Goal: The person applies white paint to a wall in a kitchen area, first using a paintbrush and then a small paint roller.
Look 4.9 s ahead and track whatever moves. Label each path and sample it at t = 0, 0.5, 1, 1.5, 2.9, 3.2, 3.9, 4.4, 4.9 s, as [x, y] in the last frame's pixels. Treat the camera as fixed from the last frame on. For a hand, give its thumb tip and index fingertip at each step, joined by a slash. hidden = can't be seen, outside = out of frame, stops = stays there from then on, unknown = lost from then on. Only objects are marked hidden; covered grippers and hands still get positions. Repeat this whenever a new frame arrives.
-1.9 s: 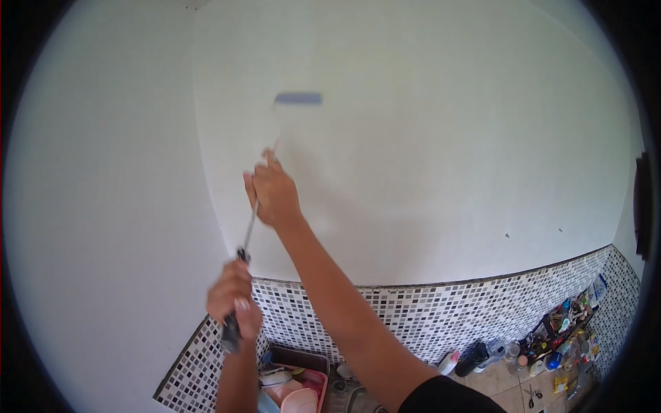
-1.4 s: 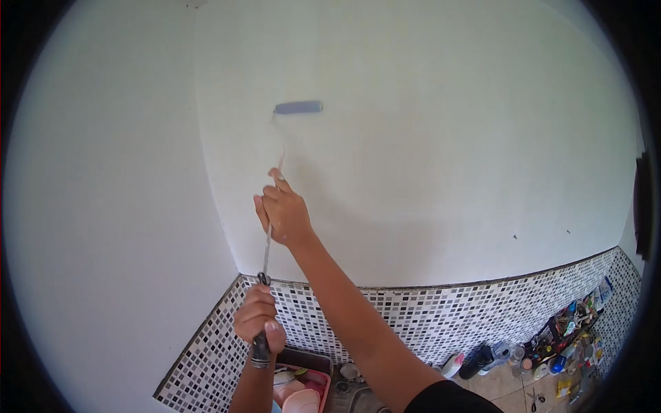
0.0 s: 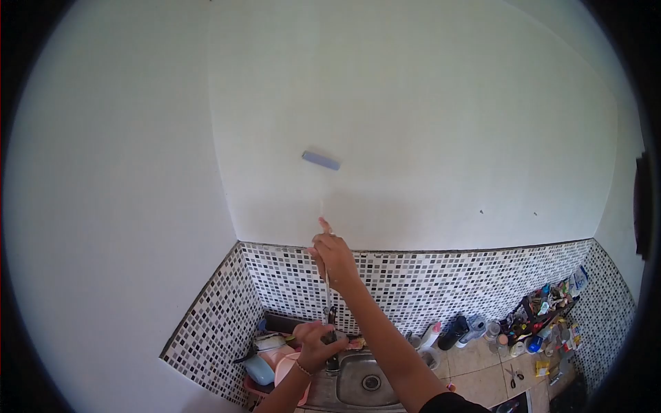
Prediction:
long-handled small paint roller: [325, 248] [329, 196] [311, 195] [308, 185] [312, 90] [308, 173] [306, 97] [285, 44] [289, 29]
left hand: [343, 342]/[341, 342] [342, 322]/[348, 313] [321, 289]/[318, 267] [295, 288]/[305, 280] unknown
right hand: [310, 250]/[318, 250] [334, 241]/[325, 256] [314, 281]/[310, 267] [311, 243]/[302, 250] [314, 126]/[311, 127] [307, 225]/[303, 221] [306, 134]/[306, 135] [282, 63]/[288, 58] [289, 44]/[296, 36]

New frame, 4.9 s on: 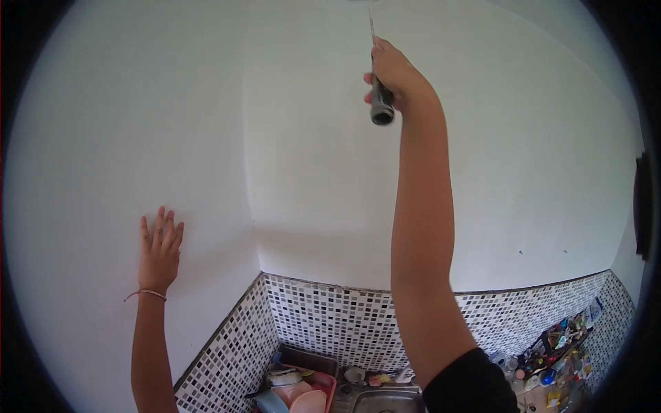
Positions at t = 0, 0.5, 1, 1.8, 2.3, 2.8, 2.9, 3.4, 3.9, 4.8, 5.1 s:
long-handled small paint roller: [373, 34] [377, 60] [375, 121] [364, 162] [358, 179] [355, 203] [352, 229] [348, 307] [374, 333] [441, 386] outside
left hand: [179, 249]/[180, 223] [179, 249]/[181, 223] [180, 250]/[180, 222] [179, 251]/[180, 225] [176, 248]/[178, 223] [177, 248]/[177, 221] [177, 249]/[178, 223] [176, 249]/[178, 223] [181, 271]/[182, 246] [177, 264]/[182, 243] [204, 293]/[193, 280]
right hand: [376, 53]/[376, 45] [376, 83]/[378, 74] [371, 157]/[375, 136] [360, 204]/[360, 193] [351, 233]/[349, 230] [349, 256]/[347, 255] [346, 285]/[341, 285] [339, 360]/[335, 358] [366, 384]/[353, 383] outside unknown

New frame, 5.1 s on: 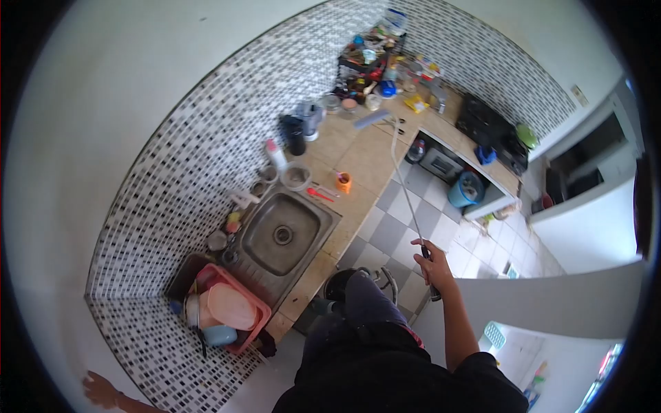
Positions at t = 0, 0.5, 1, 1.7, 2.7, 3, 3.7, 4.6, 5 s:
long-handled small paint roller: [407, 198] [451, 237] [430, 260] [426, 232] [467, 189] [476, 204] [513, 255] [510, 283] [513, 284]
left hand: [89, 377]/[83, 381] [331, 288]/[327, 279] [323, 262]/[319, 256] [330, 247]/[330, 243] [460, 158]/[460, 160] [482, 170]/[481, 174] [528, 215]/[527, 217] [520, 252]/[520, 249] [516, 256]/[514, 254]
right hand: [415, 258]/[413, 245] [447, 257]/[445, 256] [428, 275]/[425, 278] [423, 240]/[421, 243] [465, 191]/[464, 193] [474, 204]/[473, 206] [509, 248]/[507, 258] [509, 282]/[507, 285] [512, 282]/[511, 284]

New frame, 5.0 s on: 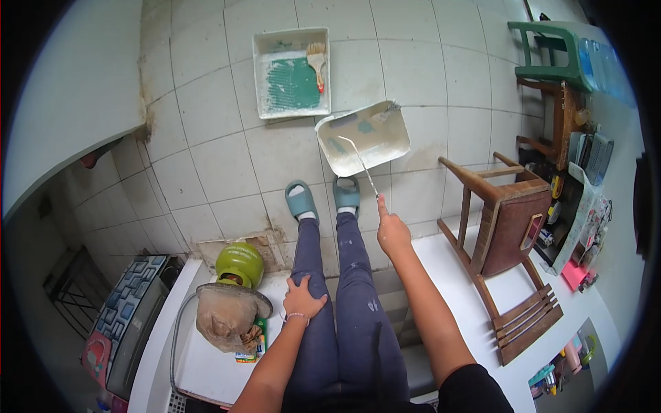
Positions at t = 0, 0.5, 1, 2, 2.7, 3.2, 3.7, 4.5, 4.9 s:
long-handled small paint roller: [370, 178] [372, 191] [367, 180] [384, 180] [399, 177] [396, 173] [402, 185] [402, 172] [382, 183]
right hand: [386, 227]/[383, 199] [391, 237]/[390, 213] [385, 232]/[382, 203] [408, 236]/[404, 206] [425, 221]/[421, 201] [416, 225]/[416, 201] [426, 223]/[422, 201] [434, 217]/[423, 190] [388, 232]/[394, 209]

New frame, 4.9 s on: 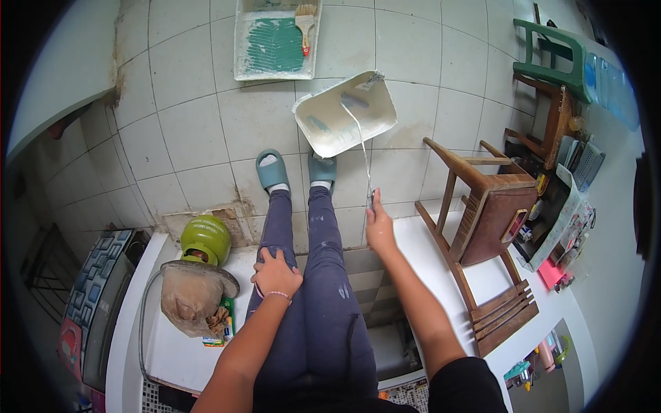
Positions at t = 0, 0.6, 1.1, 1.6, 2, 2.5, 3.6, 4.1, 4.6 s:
long-handled small paint roller: [366, 157] [359, 153] [361, 146] [347, 165] [362, 132] [378, 124] [372, 137] [365, 133] [365, 143]
right hand: [368, 212]/[378, 187] [357, 208]/[370, 183] [357, 200]/[370, 176] [352, 221]/[360, 196] [384, 178]/[380, 155] [392, 174]/[396, 156] [364, 196]/[374, 176] [363, 185]/[372, 163] [366, 198]/[372, 175]

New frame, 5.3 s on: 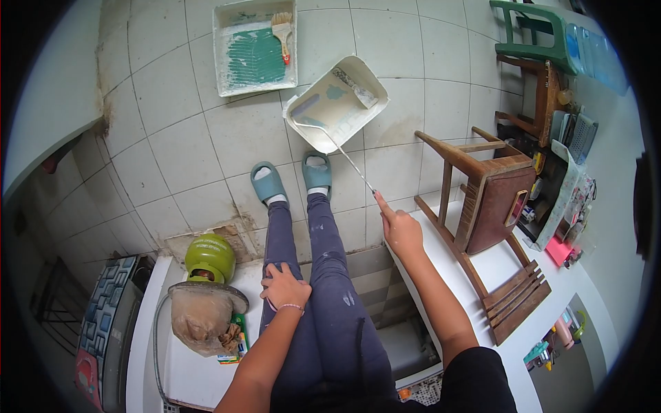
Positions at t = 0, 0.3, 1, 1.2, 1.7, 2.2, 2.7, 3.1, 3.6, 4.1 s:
long-handled small paint roller: [350, 161] [346, 153] [349, 164] [351, 164] [345, 160] [339, 164] [328, 143] [348, 156] [336, 128] [351, 111]
left hand: [300, 284]/[281, 270] [301, 284]/[282, 271] [301, 281]/[284, 268] [301, 281]/[284, 269] [304, 283]/[286, 270] [298, 283]/[282, 271] [299, 281]/[282, 270] [299, 278]/[282, 267] [301, 274]/[286, 263] [322, 129]/[318, 122]
right hand: [385, 216]/[376, 192] [378, 206]/[366, 181] [376, 213]/[367, 188] [376, 208]/[368, 185] [373, 210]/[365, 186] [365, 211]/[359, 185] [347, 195]/[344, 167] [378, 207]/[373, 183] [361, 173]/[355, 148] [385, 146]/[378, 129]

